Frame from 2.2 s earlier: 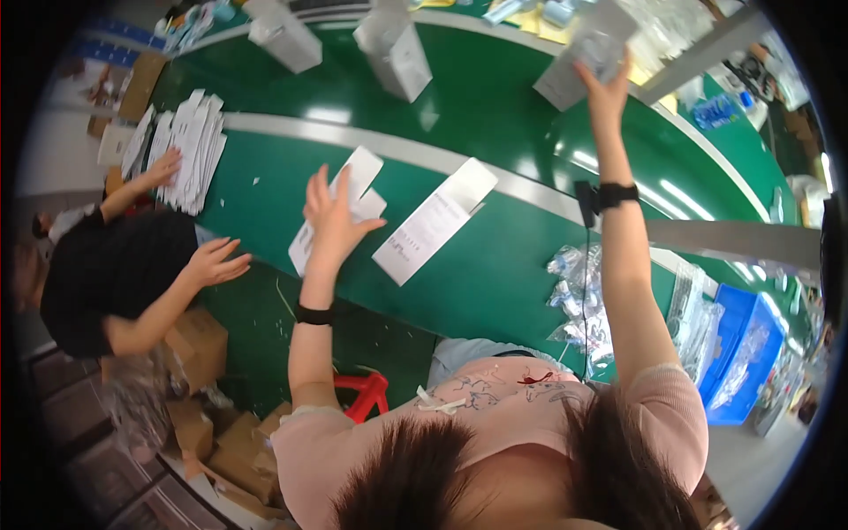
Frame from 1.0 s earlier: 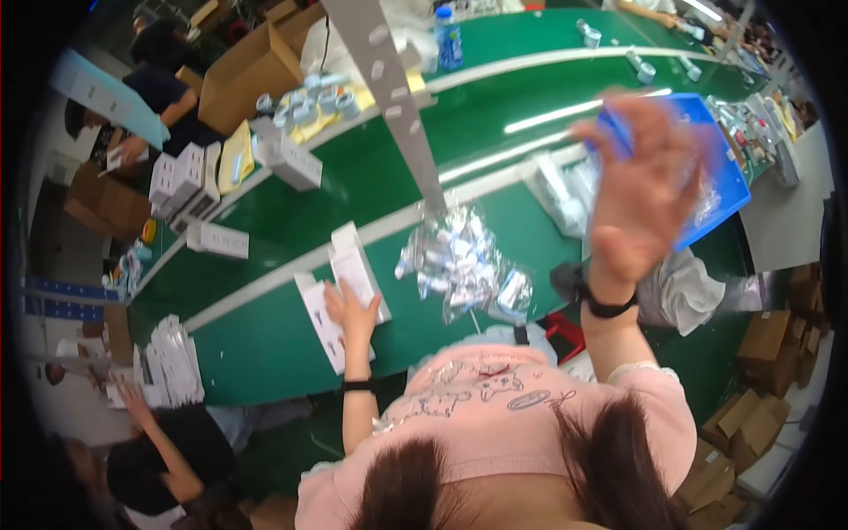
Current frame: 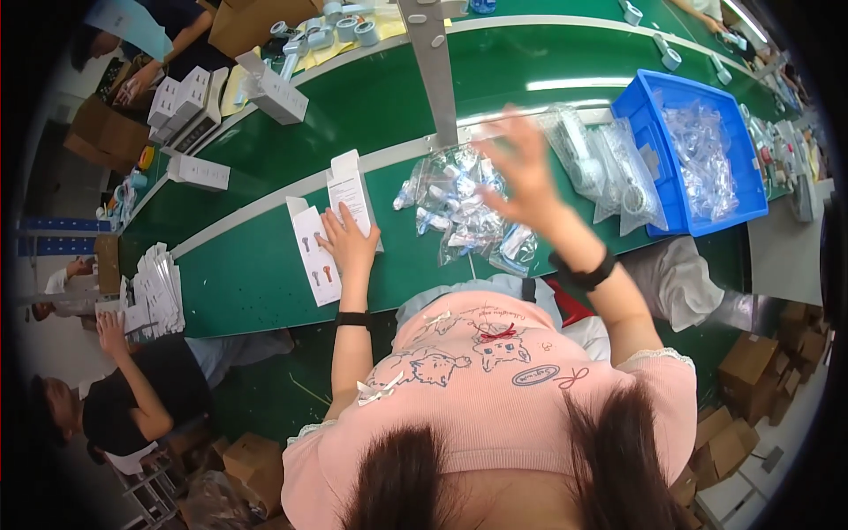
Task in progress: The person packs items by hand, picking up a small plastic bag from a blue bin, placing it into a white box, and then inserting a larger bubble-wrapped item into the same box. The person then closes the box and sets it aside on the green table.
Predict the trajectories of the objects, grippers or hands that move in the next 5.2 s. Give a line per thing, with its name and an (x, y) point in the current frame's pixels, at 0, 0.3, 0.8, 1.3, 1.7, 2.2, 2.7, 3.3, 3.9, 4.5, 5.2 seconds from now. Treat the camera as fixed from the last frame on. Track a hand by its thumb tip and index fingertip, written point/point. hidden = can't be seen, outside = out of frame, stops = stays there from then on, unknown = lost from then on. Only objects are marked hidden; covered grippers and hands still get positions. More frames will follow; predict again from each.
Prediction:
pile of small plastic accessory bags: (466, 205) (455, 202) (479, 193) (498, 184) (515, 184) (518, 186) (499, 186) (493, 182) (501, 181) (494, 178) (502, 180)
right hand: (480, 187)/(474, 141) (477, 251)/(457, 227) (470, 223)/(455, 192) (447, 202)/(437, 190) (448, 197)/(443, 177) (459, 209)/(451, 189) (538, 224)/(535, 194) (524, 212)/(521, 184) (541, 228)/(544, 200) (528, 200)/(536, 169) (496, 192)/(494, 161)

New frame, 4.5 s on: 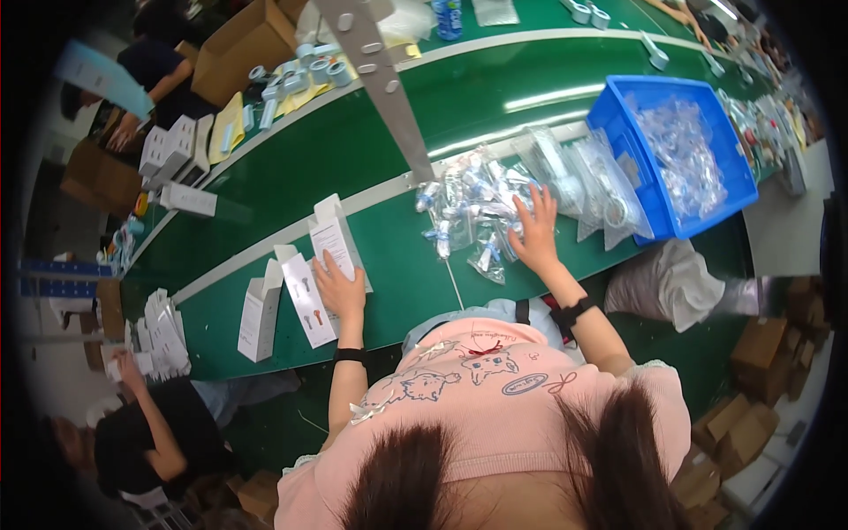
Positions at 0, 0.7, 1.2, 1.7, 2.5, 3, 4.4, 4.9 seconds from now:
white carton: (338, 245) (338, 245) (338, 245) (373, 270) (367, 249) (386, 209) (360, 250) (364, 270)
bubble-wrapped handheld fan: (493, 11) (493, 11) (493, 11) (493, 11) (498, 76) (497, 106) (362, 258) hidden
small plastic accessory bag: hidden hidden hidden hidden hidden hidden (430, 198) (401, 251)
left hand: (355, 269)/(325, 251) (353, 270)/(324, 252) (358, 269)/(325, 252) (375, 262)/(338, 254) (369, 250)/(333, 227) (410, 243)/(370, 225) (394, 268)/(365, 254) (372, 253)/(364, 261)
right hand: (514, 227)/(519, 196) (483, 222)/(478, 192) (483, 223)/(479, 193) (527, 126)/(537, 102) (506, 97)/(496, 73) (498, 103)/(495, 61) (431, 195)/(414, 179) (397, 250)/(392, 240)

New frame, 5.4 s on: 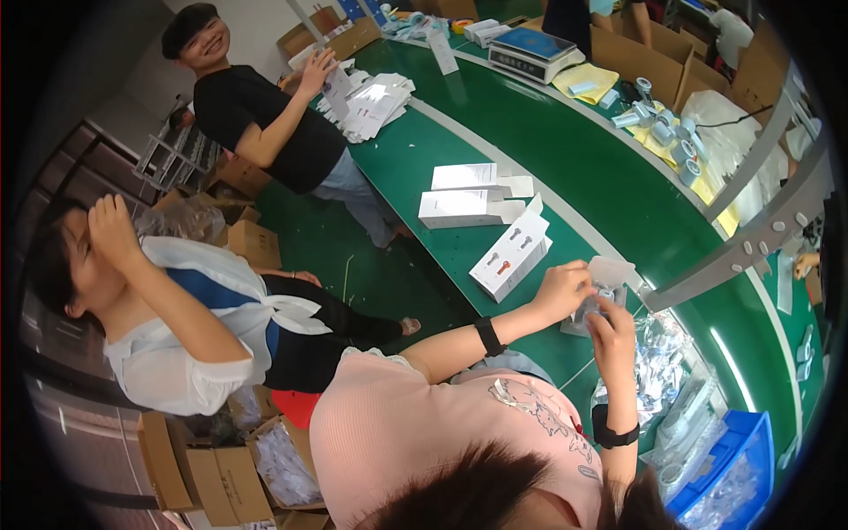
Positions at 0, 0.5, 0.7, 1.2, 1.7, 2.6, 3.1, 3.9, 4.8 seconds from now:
white carton: (596, 298) (610, 293) (612, 300) (657, 195) (655, 187) stops
white carton: (511, 256) (511, 256) (511, 256) (529, 275) (546, 297) (615, 340) (657, 369) (614, 299) (613, 290)
bubble-wrapped handheld fan: hidden hidden (613, 303) (650, 202) hidden hidden hidden hidden hidden
bubble-wrapped handheld fan: hidden (766, 336) (766, 336) (766, 336) (766, 336) (732, 317) (757, 370) (635, 311) hidden
small plastic accessory bag: (599, 305) (600, 303) (590, 316) (634, 211) hidden hidden hidden hidden hidden
small plastic accessory bag: hidden hidden hidden hidden hidden hidden hidden (680, 376) (607, 304)
left hand: (595, 292)/(584, 289) (591, 296)/(582, 296) (584, 291)/(577, 276) (524, 301)/(541, 254) (549, 313)/(573, 274) (608, 358)/(621, 309) (652, 384)/(657, 338) (605, 322)/(599, 283) (604, 292)/(595, 289)
right hand: (591, 325)/(593, 316) (577, 345)/(590, 314) (590, 338)/(633, 301) (621, 216)/(663, 202) (603, 354)/(607, 329) (722, 313)/(741, 291) (728, 360)/(751, 369) (674, 382)/(688, 370) (606, 329)/(614, 309)

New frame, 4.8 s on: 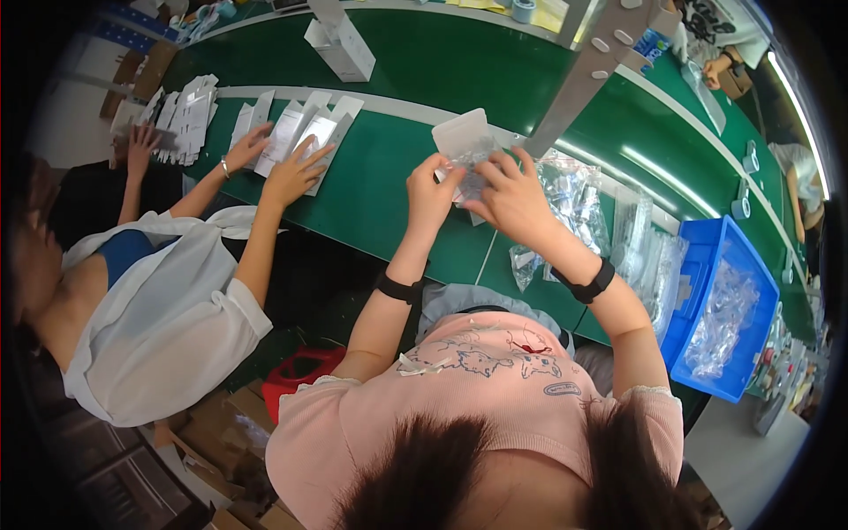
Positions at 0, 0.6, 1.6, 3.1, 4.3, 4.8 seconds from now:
white carton: (470, 162) (465, 90) (261, 44) stops
white carton: (322, 146) (322, 146) (446, 210) (472, 175) (450, 196) (613, 176)
white carton: (286, 136) (286, 136) (286, 136) (286, 136) (286, 136) (349, 177)
bubble-wrapped handheld fan: (702, 95) (702, 95) (679, 148) (555, 213) hidden hidden
small plastic accessory bag: (469, 179) (468, 91) hidden hidden hidden hidden
small plastic accessory bag: hidden hidden hidden (537, 197) (456, 210) (631, 186)
left hand: (460, 168)/(449, 171) (406, 135)/(379, 118) (458, 178)/(447, 152) (493, 217)/(440, 188) (440, 196)/(430, 196) (378, 171)/(374, 139)
right hand: (484, 204)/(480, 180) (451, 104)/(489, 64) (673, 137)/(687, 129) (537, 202)/(543, 170) (480, 250)/(470, 221) (608, 211)/(633, 181)

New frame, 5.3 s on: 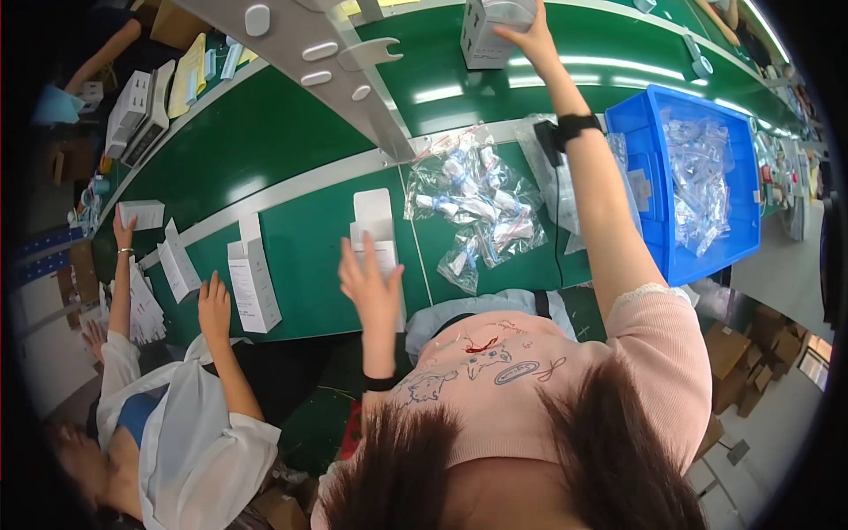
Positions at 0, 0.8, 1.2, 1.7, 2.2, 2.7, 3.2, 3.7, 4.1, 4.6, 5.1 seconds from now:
white carton: (493, 29) (211, 188) stops
white carton: (378, 262) (399, 227) (392, 244) (385, 248) (377, 253) (374, 249) (389, 258) (492, 69) (436, 28) (312, 104) (312, 104)
white carton: (252, 281) (252, 281) (252, 281) (252, 281) (252, 281) (252, 281) (252, 281) (285, 287) (367, 281) (380, 273) (450, 254)
bubble-wrapped handheld fan: (551, 172) (535, 163) (382, 228) (399, 258) hidden hidden hidden hidden hidden hidden hidden
bubble-wrapped handheld fan: (603, 199) (603, 199) (603, 199) (603, 199) (603, 199) (603, 199) (603, 199) (603, 199) (603, 199) (597, 196) (539, 201)
small plastic accessory bag: hidden hidden hidden (475, 146) (427, 260) (389, 260) (395, 257) (483, 58) hidden hidden hidden
left hand: (392, 272)/(360, 236) (413, 250)/(365, 217) (422, 242)/(372, 238) (412, 272)/(366, 263) (376, 256)/(363, 260) (374, 251)/(365, 257) (371, 255)/(364, 261) (321, 297)/(299, 249) (398, 267)/(363, 225) (392, 275)/(375, 221) (472, 266)/(417, 224)
right hand: (495, 30)/outside (546, 124)/(557, 80) (401, 234)/(388, 211) (481, 145)/(489, 127) (446, 239)/(447, 227) (405, 268)/(395, 256) (407, 264)/(399, 217) (468, 91)/(493, 52) (429, 61)/(459, 19) (591, 184)/(606, 155) (595, 155)/(593, 118)

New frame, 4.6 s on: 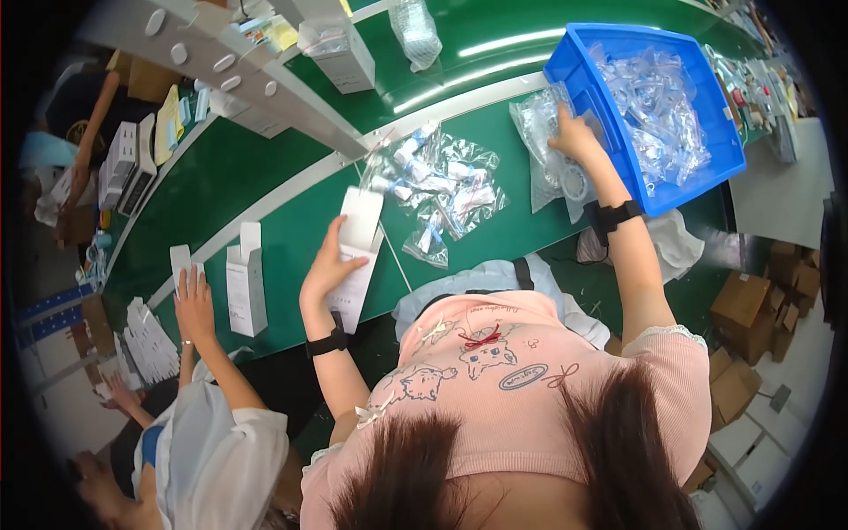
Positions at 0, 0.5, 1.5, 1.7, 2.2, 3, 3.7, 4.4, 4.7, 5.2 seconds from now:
white carton: (354, 262) (393, 216) (337, 220) (336, 218) (333, 215) (337, 226) (407, 58) (388, 71) (374, 74) (374, 74)
white carton: (245, 285) (245, 285) (245, 285) (245, 285) (245, 285) (245, 298) (354, 271) (356, 262) (342, 227) (369, 197)
bubble-wrapped handheld fan: (559, 152) (452, 137) (344, 217) (341, 217) (337, 219) (329, 224) hidden hidden hidden hidden
bubble-wrapped handheld fan: hidden hidden (492, 157) (492, 157) (492, 157) (492, 157) (492, 157) (492, 157) (492, 157) (512, 162)
small plastic accessory bag: hidden hidden (426, 135) (435, 124) (342, 225) (362, 236) (407, 49) (385, 67) (363, 69) (363, 69)
left hand: (367, 263)/(345, 215) (428, 232)/(362, 197) (371, 234)/(314, 231) (350, 232)/(330, 229) (330, 223)/(323, 229) (262, 275)/(236, 256) (367, 271)/(339, 230) (365, 263)/(323, 227) (368, 245)/(308, 208) (401, 222)/(347, 198)
right hand: (551, 143)/(561, 112) (499, 85)/(499, 59) (438, 132)/(420, 121) (440, 133)/(424, 117) (362, 247)/(346, 237) (374, 254)/(330, 193) (416, 67)/(402, 16) (389, 82)/(383, 68) (440, 54)/(450, 31) (503, 125)/(513, 97)

